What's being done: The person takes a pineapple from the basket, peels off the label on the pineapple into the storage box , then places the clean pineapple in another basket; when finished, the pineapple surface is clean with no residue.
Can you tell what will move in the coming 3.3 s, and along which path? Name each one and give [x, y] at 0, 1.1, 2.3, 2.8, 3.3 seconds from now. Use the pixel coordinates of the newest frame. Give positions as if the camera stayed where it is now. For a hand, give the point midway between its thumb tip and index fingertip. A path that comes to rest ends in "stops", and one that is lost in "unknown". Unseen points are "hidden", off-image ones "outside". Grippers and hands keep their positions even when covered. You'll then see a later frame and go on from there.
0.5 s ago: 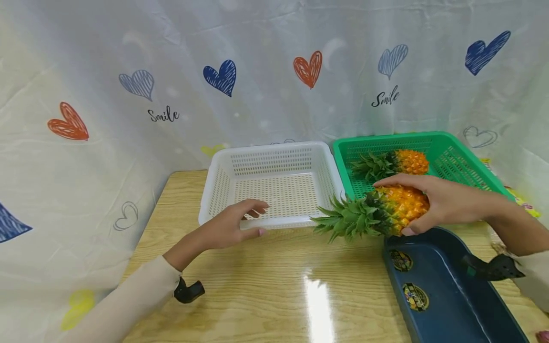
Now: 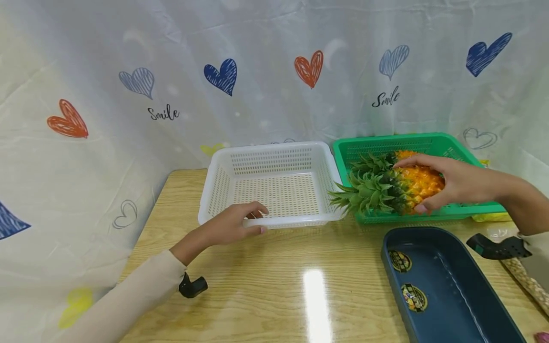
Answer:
orange pineapple with green crown: [400, 189] [415, 175] [406, 188] [405, 193] [405, 193]
right hand: [403, 187] [420, 166] [412, 180] [411, 186] [411, 186]

